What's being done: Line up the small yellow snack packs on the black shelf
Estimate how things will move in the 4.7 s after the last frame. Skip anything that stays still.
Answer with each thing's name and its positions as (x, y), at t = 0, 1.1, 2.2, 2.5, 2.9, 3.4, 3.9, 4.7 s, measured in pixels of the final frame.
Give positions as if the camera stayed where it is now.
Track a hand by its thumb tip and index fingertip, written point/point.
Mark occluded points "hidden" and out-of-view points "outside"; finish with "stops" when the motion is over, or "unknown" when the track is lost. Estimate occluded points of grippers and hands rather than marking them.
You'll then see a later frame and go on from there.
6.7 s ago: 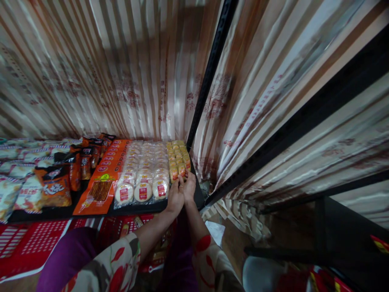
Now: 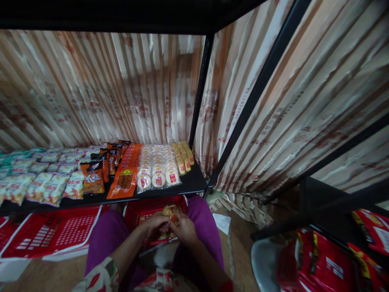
small yellow snack pack: (172, 215) (185, 192) (193, 177) (195, 174) (197, 169) (196, 165) (195, 162) (194, 161)
left hand: (173, 218)/(171, 222) (184, 196)/(182, 196) (192, 180)/(192, 180) (193, 178)/(194, 177) (196, 176)/(196, 171) (195, 172)/(192, 167) stops
right hand: (172, 221)/(171, 216) (187, 200)/(188, 193) (196, 186)/(196, 177) unknown

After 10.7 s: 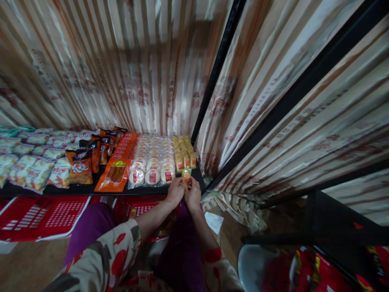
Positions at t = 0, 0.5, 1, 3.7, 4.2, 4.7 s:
small yellow snack pack: (187, 175) (184, 168) (181, 165) stops
left hand: (182, 184)/(186, 180) (184, 177)/(187, 174) (185, 178)/(185, 172) (143, 214)/(140, 212) (142, 213)/(141, 207) (150, 209)/(146, 204)
right hand: (187, 184)/(189, 176) (187, 178)/(186, 170) (185, 177)/(184, 168) unknown

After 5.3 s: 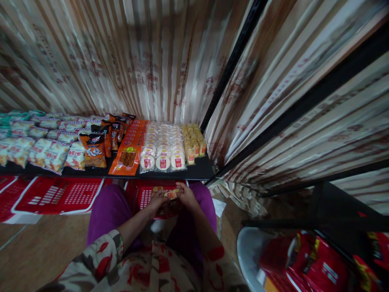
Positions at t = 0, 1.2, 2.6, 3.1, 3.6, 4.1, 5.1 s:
small yellow snack pack: (174, 194) (190, 184) (201, 161) (199, 156) stops
left hand: (170, 198)/(167, 194) (190, 192)/(189, 188) (199, 167)/(198, 163) (198, 165)/(198, 162) (198, 165)/(198, 160) (196, 168)/(197, 164) unknown
right hand: (178, 194)/(174, 184) (194, 182)/(197, 179) unknown

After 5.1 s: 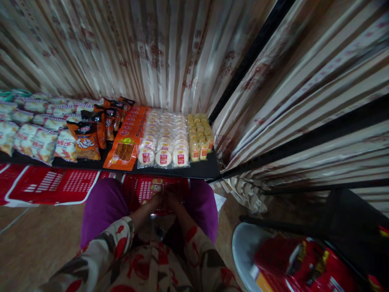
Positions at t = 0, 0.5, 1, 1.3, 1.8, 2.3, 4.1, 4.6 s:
small yellow snack pack: hidden hidden hidden (163, 194) (168, 194) (184, 192) (214, 150) (213, 149)

